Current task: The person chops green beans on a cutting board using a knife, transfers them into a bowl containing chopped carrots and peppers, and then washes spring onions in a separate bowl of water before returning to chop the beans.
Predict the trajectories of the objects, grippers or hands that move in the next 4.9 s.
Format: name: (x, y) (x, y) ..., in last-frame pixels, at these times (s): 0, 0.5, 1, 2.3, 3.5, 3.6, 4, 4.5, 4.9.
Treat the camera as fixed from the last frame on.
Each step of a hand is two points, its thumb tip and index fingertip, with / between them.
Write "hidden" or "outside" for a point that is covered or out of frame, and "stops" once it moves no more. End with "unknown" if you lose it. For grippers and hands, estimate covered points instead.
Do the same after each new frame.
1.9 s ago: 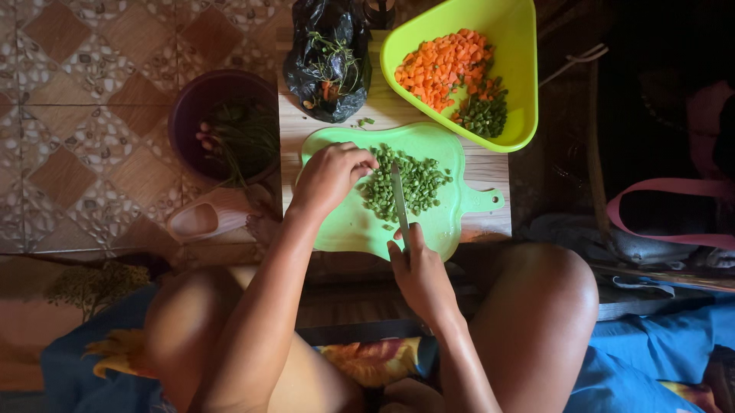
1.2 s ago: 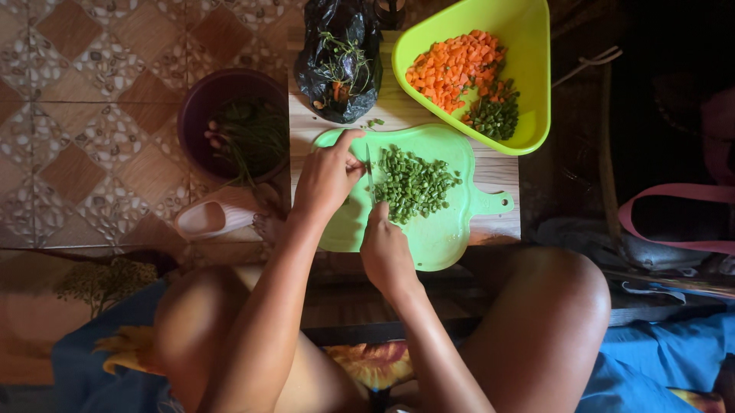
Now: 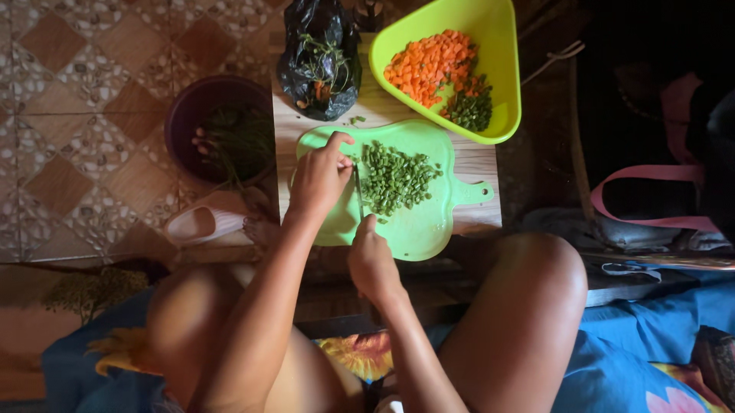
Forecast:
kitchen knife: (362, 216) (388, 214) (391, 185) (411, 163) (450, 150) (454, 150) (459, 145) (466, 143) (466, 141)
bunch of green bean pods: (350, 169) hidden hidden (307, 187) stops
left hand: (347, 167)/(348, 144) (365, 172)/(370, 140) (372, 178)/(373, 146) (358, 123)/(352, 108) (395, 153)/(388, 150) (363, 132)/(370, 122) (341, 108)/(334, 102) (406, 137)/(396, 130) (401, 119)/(382, 116)
right hand: (365, 243)/(367, 238) (379, 229)/(379, 228) (376, 188)/(377, 181) (400, 163)/(417, 173) (439, 168)/(447, 162) (442, 166)/(448, 160) (447, 163)/(453, 159) (453, 162)/(458, 154) (453, 159)/(461, 157)

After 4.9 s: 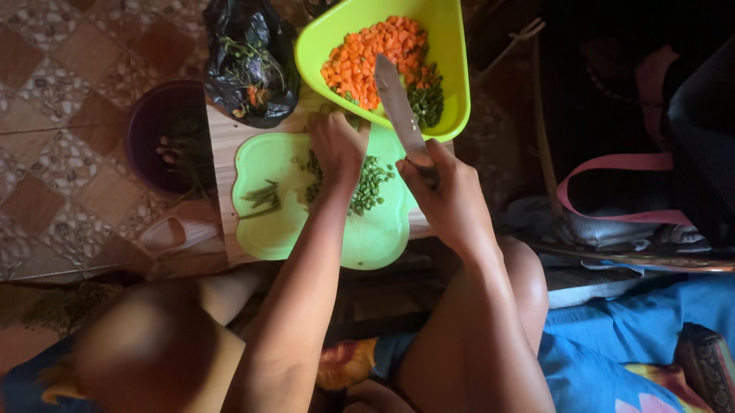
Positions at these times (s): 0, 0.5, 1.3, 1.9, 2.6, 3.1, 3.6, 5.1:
kitchen knife: (415, 145) (418, 145) (418, 151) (339, 223) (342, 238) (318, 217) (317, 209) (331, 230)
bunch of green bean pods: (261, 200) (261, 200) (261, 200) (275, 212) (290, 196) (291, 195) (293, 196) (297, 198)
left hand: (367, 118)/(347, 117) (376, 115)/(349, 119) (377, 165)/(388, 159) (273, 207)/(280, 178) (305, 211)/(288, 173) (291, 205)/(297, 192) (292, 207)/(294, 194) (297, 203)/(299, 197)
right hand: (401, 166)/(412, 161) (404, 165)/(412, 157) (405, 167)/(416, 158) (340, 236)/(342, 228) (335, 247)/(337, 250) (316, 236)/(324, 232) (323, 234)/(326, 217) (341, 260)/(345, 229)

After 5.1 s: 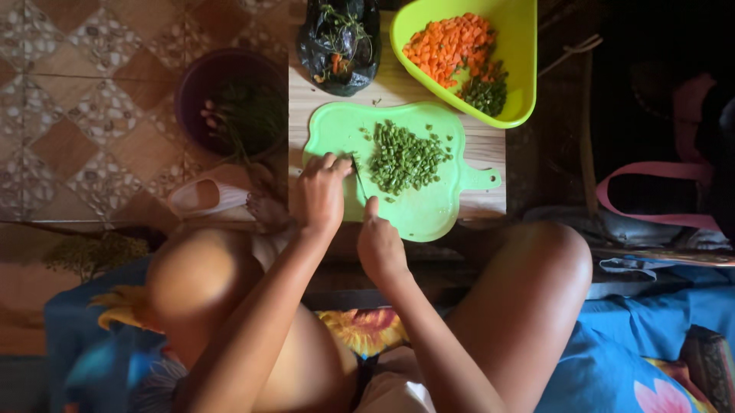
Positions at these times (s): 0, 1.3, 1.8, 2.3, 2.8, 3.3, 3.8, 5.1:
kitchen knife: (366, 202) (358, 206) (377, 187) (358, 184) (355, 175) (359, 192) (359, 183) (353, 182)
left hand: (344, 169)/(346, 164) (342, 171)/(346, 161) (341, 170)/(343, 163) (340, 174)/(341, 168) (332, 179)/(341, 169) (333, 178)/(342, 168) (336, 180)/(346, 170) (328, 174)/(338, 167)
right hand: (373, 230)/(379, 203) (359, 227)/(370, 210) (377, 213)/(385, 190) (364, 209)/(366, 193) (363, 196)/(364, 177) (364, 214)/(370, 186) (357, 207)/(366, 191) (359, 198)/(360, 189)

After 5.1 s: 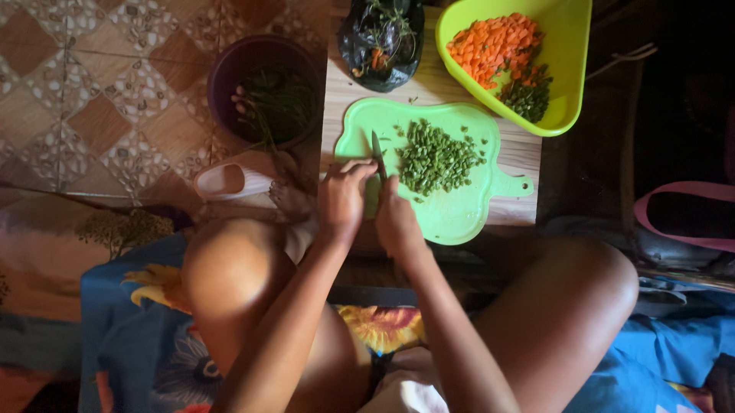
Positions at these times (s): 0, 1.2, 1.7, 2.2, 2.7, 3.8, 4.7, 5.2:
kitchen knife: (384, 181) (408, 215) (434, 188) (406, 169) (404, 134) (408, 152) (410, 192) (393, 194)
bunch of green bean pods: (374, 164) (380, 148) (379, 163) (367, 166) (374, 167) (373, 166) (375, 165) (378, 163)
left hand: (361, 172)/(372, 166) (374, 173)/(374, 166) (379, 151)/(384, 145) (351, 139)/(366, 129) (375, 174)/(375, 160) (366, 192)/(353, 153) (368, 172)/(377, 166) (368, 172)/(376, 165)
right hand: (388, 198)/(390, 189) (399, 211)/(404, 215) (421, 194)/(431, 183) (391, 183)/(397, 170) (396, 150)/(396, 145) (406, 161)/(406, 148) (411, 217)/(413, 184) (401, 224)/(403, 206)

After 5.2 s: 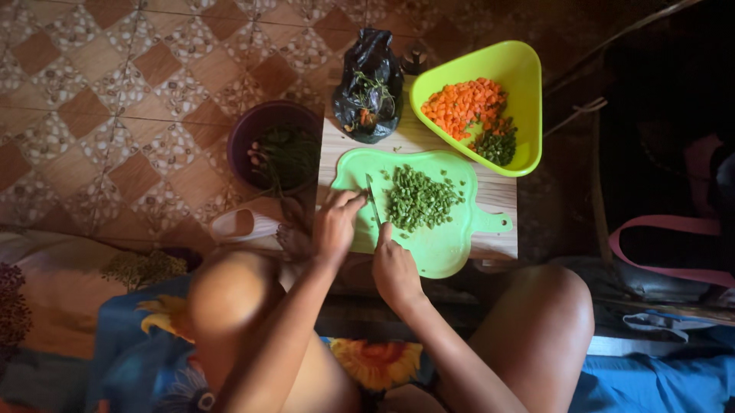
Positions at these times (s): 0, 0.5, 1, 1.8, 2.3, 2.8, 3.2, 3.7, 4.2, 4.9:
kitchen knife: (379, 224) (377, 217) (388, 224) (372, 204) (374, 224) (378, 220) (370, 218) (366, 205) (370, 239) (366, 218)
right hand: (387, 251)/(388, 235) (381, 245)/(388, 220) (390, 244)/(393, 232) (372, 220)/(377, 211) (377, 252)/(386, 223) (376, 249)/(390, 220) (373, 247)/(378, 231) (370, 231)/(375, 217) (372, 270)/(382, 240) (365, 231)/(372, 232)

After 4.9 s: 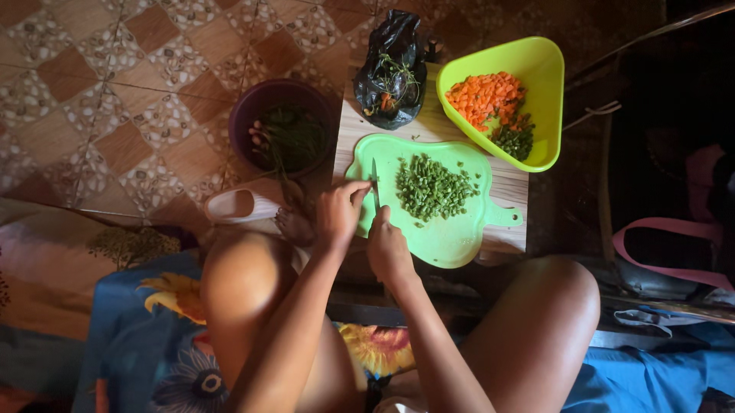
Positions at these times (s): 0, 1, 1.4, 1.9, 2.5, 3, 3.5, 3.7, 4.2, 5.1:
kitchen knife: (378, 209) (398, 222) (418, 219) (429, 239) (360, 170) (365, 183) stops
pile of chopped green beans: (433, 188) (433, 188) (433, 188) (433, 188) (433, 188) (420, 190) (418, 192) (413, 187) (419, 186) (427, 196)
left hand: (364, 189)/(368, 181) (371, 187)/(372, 176) (418, 202)/(375, 151) (396, 166)/(390, 165) (370, 179)/(365, 191) (367, 188)/(355, 177) (371, 197)/(356, 169) (378, 190)/(358, 159) (409, 173)/(414, 152) (431, 171)/(426, 172)
right hand: (377, 222)/(382, 223) (393, 229)/(401, 225) (414, 245)/(430, 203) (418, 274)/(453, 235) (363, 231)/(398, 191) (437, 176)/(466, 151) (432, 181)/(464, 158) (406, 191)/(441, 157) (412, 189)/(428, 169) (427, 185)/(433, 191)

